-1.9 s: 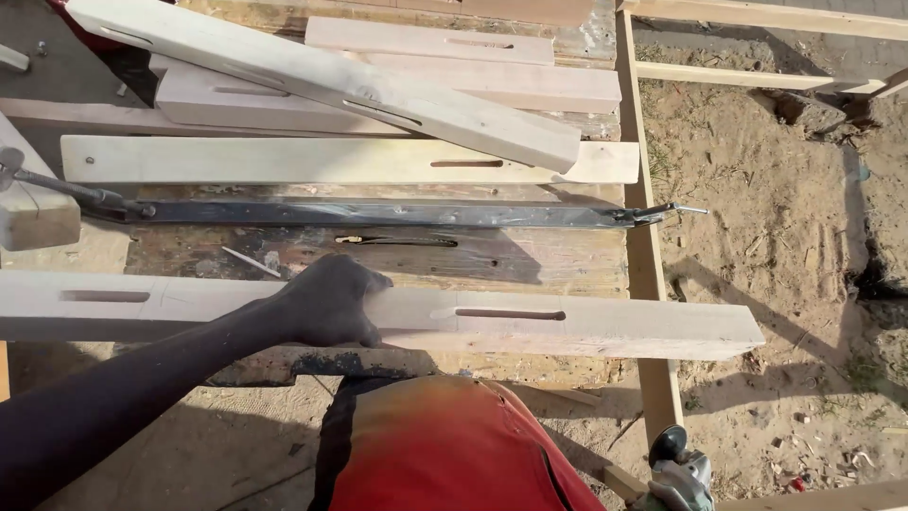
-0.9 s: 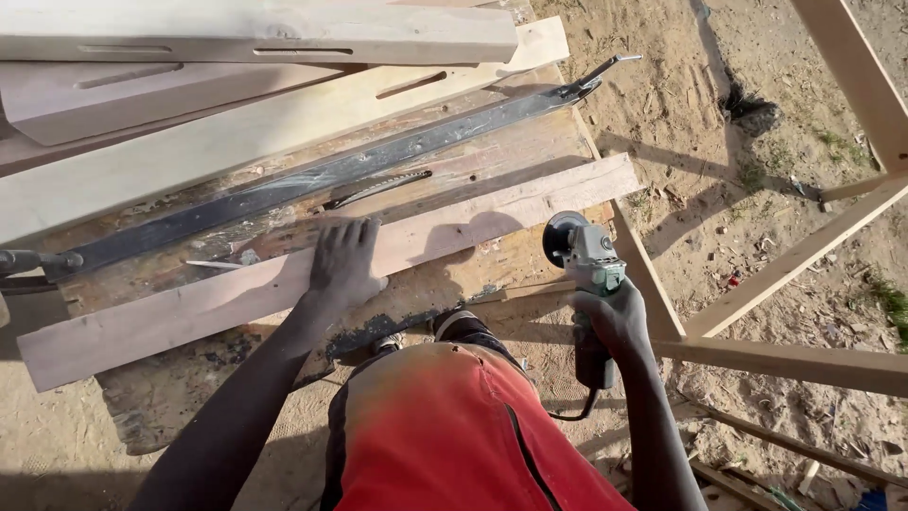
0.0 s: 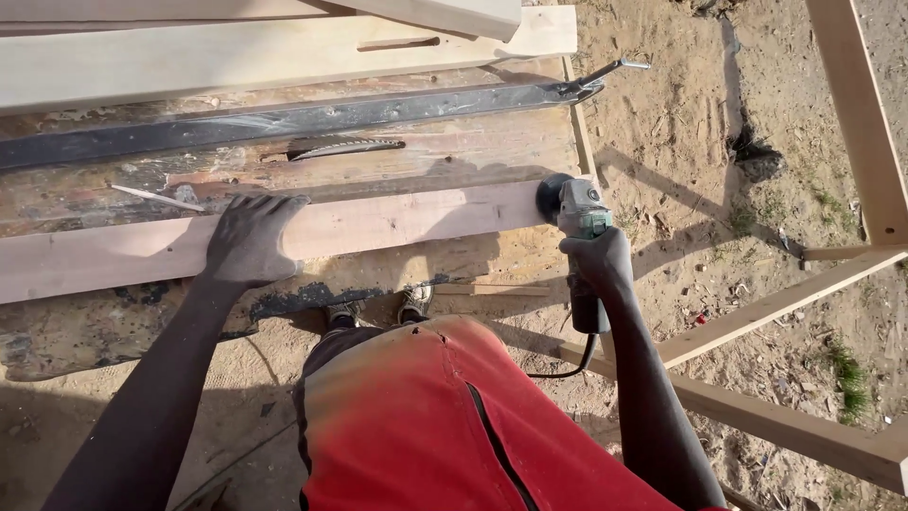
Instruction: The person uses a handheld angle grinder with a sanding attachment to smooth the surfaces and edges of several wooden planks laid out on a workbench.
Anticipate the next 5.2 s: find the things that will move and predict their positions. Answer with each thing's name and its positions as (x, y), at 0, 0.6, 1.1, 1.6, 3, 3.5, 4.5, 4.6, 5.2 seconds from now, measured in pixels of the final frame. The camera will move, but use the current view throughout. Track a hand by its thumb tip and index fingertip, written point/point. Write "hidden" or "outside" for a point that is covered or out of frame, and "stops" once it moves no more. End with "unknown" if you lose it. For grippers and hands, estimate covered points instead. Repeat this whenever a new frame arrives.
long pinkish wooden plank: (248, 238) (286, 235) (293, 233) (287, 234) (307, 232) (305, 238) (393, 212) (351, 216) (313, 223)
green and grey angle grinder: (586, 236) (560, 235) (526, 219) (591, 220) (548, 226) (579, 217) (582, 253) (617, 248) (527, 250)
left hand: (292, 265)/(303, 204) (306, 269)/(308, 195) (306, 268)/(305, 193) (306, 269)/(307, 194) (309, 270)/(298, 199) (334, 271)/(302, 199) (402, 248)/(397, 196) (352, 247)/(339, 193) (261, 273)/(238, 198)
right hand: (558, 248)/(573, 250) (546, 256)/(554, 257) (517, 244)/(527, 245) (571, 238)/(578, 237) (545, 247)/(557, 250) (567, 236)/(574, 237) (582, 273)/(586, 265) (607, 269)/(613, 264) (518, 272)/(529, 271)

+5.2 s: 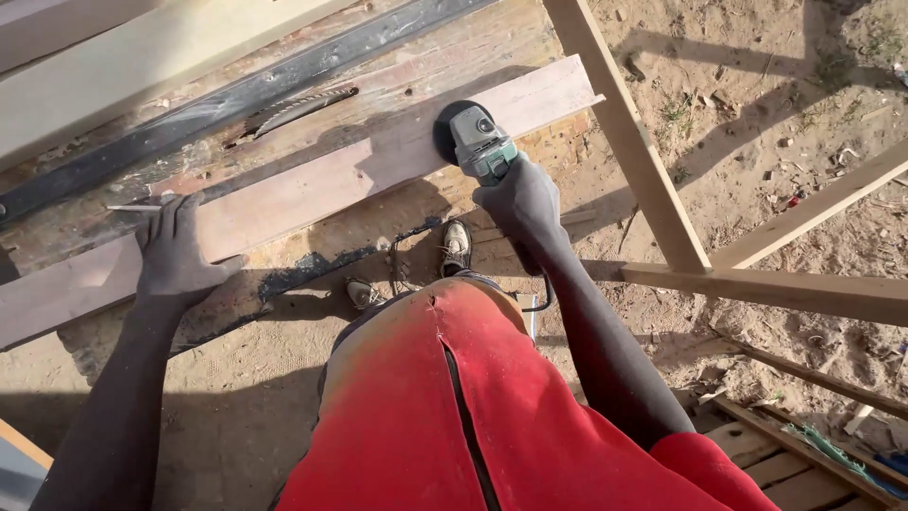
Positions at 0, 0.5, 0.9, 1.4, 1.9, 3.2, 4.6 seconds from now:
long pinkish wooden plank: (284, 203) (273, 218) (289, 216) (286, 227) (274, 231) (282, 224) (265, 237)
green and grey angle grinder: (497, 170) (487, 184) (485, 159) (448, 184) (549, 137) (473, 143) (382, 161)
left hand: (246, 262)/(203, 196) (234, 277)/(185, 224) (269, 273)/(215, 209) (260, 281)/(208, 221) (218, 297)/(156, 246) (193, 310)/(139, 266) (200, 314)/(138, 259)
right hand: (491, 198)/(507, 194) (475, 210)/(492, 210) (476, 188)/(490, 186) (446, 210)/(460, 204) (522, 167)/(532, 156) (460, 175)/(473, 163) (380, 195)/(392, 177)

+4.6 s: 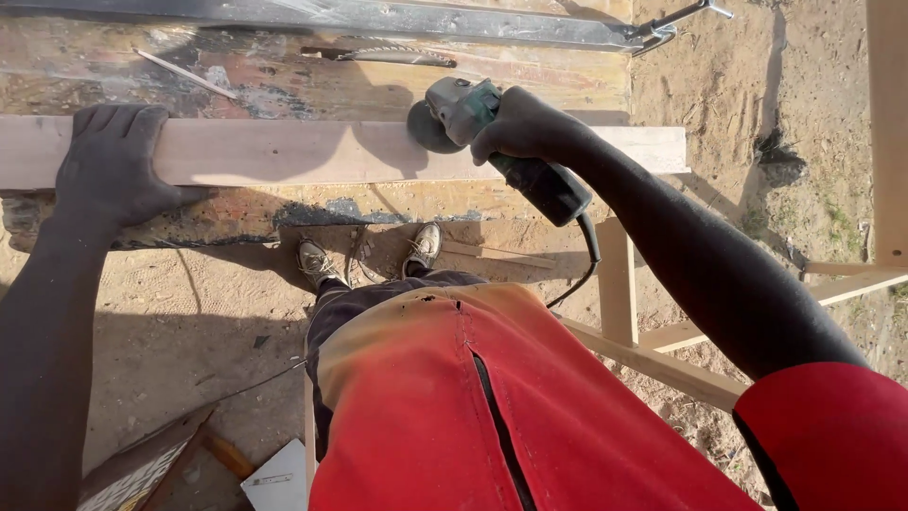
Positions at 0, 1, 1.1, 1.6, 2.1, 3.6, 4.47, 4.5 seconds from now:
long pinkish wooden plank: (312, 152) (333, 154) (337, 155) (335, 154) (366, 152) (377, 134) stops
green and grey angle grinder: (499, 131) (598, 148) (601, 149) (717, 156) (501, 193) (597, 188) (624, 197) (604, 199)
left hand: (209, 202)/(163, 113) (218, 195)/(176, 129) (215, 196)/(177, 126) (215, 203)/(167, 129) (242, 191)/(182, 112) (183, 168)/(187, 86) (196, 180)/(195, 98) (197, 183)/(195, 103)
right hand: (484, 161)/(496, 149) (582, 175)/(585, 163) (588, 173)/(586, 162) (691, 173)/(696, 160) (495, 218)/(509, 205) (575, 210)/(593, 204) (601, 225)/(608, 221) (581, 226)/(592, 226)

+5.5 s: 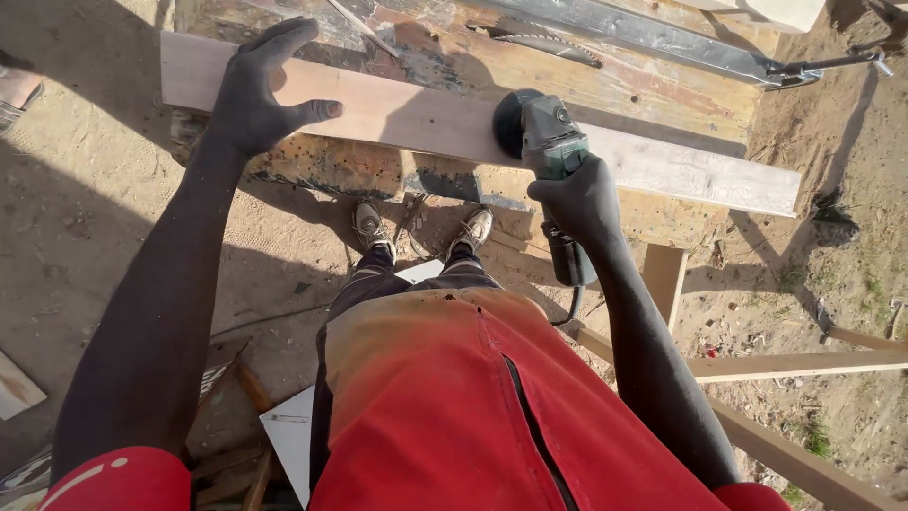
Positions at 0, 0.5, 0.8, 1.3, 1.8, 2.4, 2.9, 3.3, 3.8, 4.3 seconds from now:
long pinkish wooden plank: (475, 131) (469, 133) (482, 132) (504, 140) (503, 136) (491, 130) (521, 144) (524, 146) (538, 139) (540, 137)
green and grey angle grinder: (562, 170) (590, 189) (515, 159) (587, 175) (667, 180) (484, 146) (612, 230) (603, 231) (502, 191) (521, 204)
left hand: (335, 107)/(314, 34) (217, 41)/(225, 32) (202, 42)/(206, 36) (214, 51)/(220, 48) (201, 39)/(214, 40) (172, 33)/(177, 8) (291, 112)/(231, 42) (282, 126)/(278, 55) (287, 138)/(275, 49) (285, 126)/(257, 69)
right hand: (544, 199)/(561, 197) (560, 208)/(566, 198) (503, 187)/(518, 185) (561, 197)/(580, 194) (632, 194)/(642, 186) (466, 167)/(489, 165) (582, 244)/(593, 250) (574, 242)/(584, 242) (486, 211)/(509, 203) (497, 219)/(514, 215)

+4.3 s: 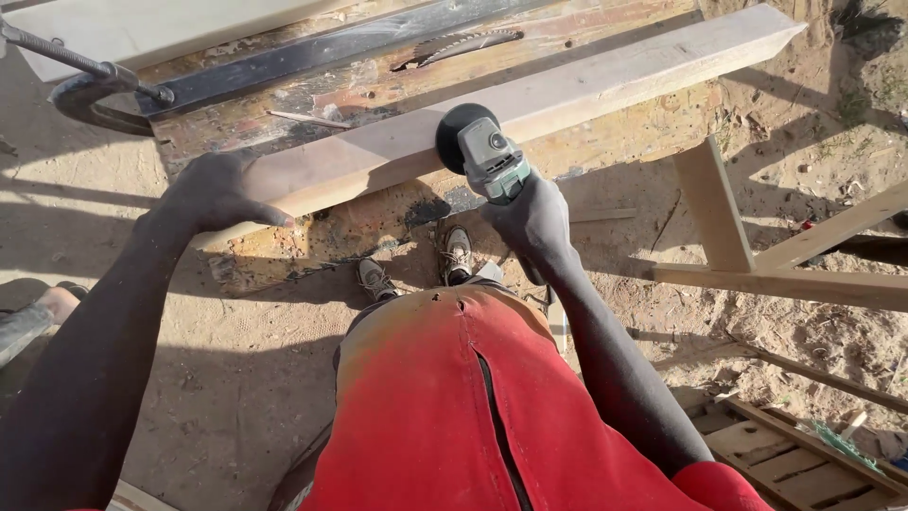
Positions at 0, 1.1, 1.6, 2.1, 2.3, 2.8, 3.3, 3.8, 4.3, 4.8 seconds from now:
long pinkish wooden plank: (497, 119) (444, 139) (435, 138) (412, 147) (417, 149) (417, 143) (403, 154) (383, 169) (368, 172) (394, 162)
green and grey angle grinder: (506, 185) (467, 176) (377, 184) (430, 170) (305, 208) (454, 140) (503, 117) (443, 125) (347, 143) (515, 125)
left hand: (290, 222)/(250, 189) (277, 224)/(151, 195) (220, 250)/(160, 230) (208, 255)/(160, 233) (203, 256)/(151, 231) (214, 251)/(149, 221) (232, 241)/(145, 203) (227, 248)/(147, 226) stops
right hand: (491, 208)/(506, 197) (464, 201)/(479, 199) (374, 219)/(393, 202) (401, 206)/(425, 196) (294, 237)/(324, 221) (431, 173)/(455, 161) (479, 142)/(501, 125) (430, 157)/(438, 145) (333, 174)/(339, 158) (502, 156)/(507, 140)

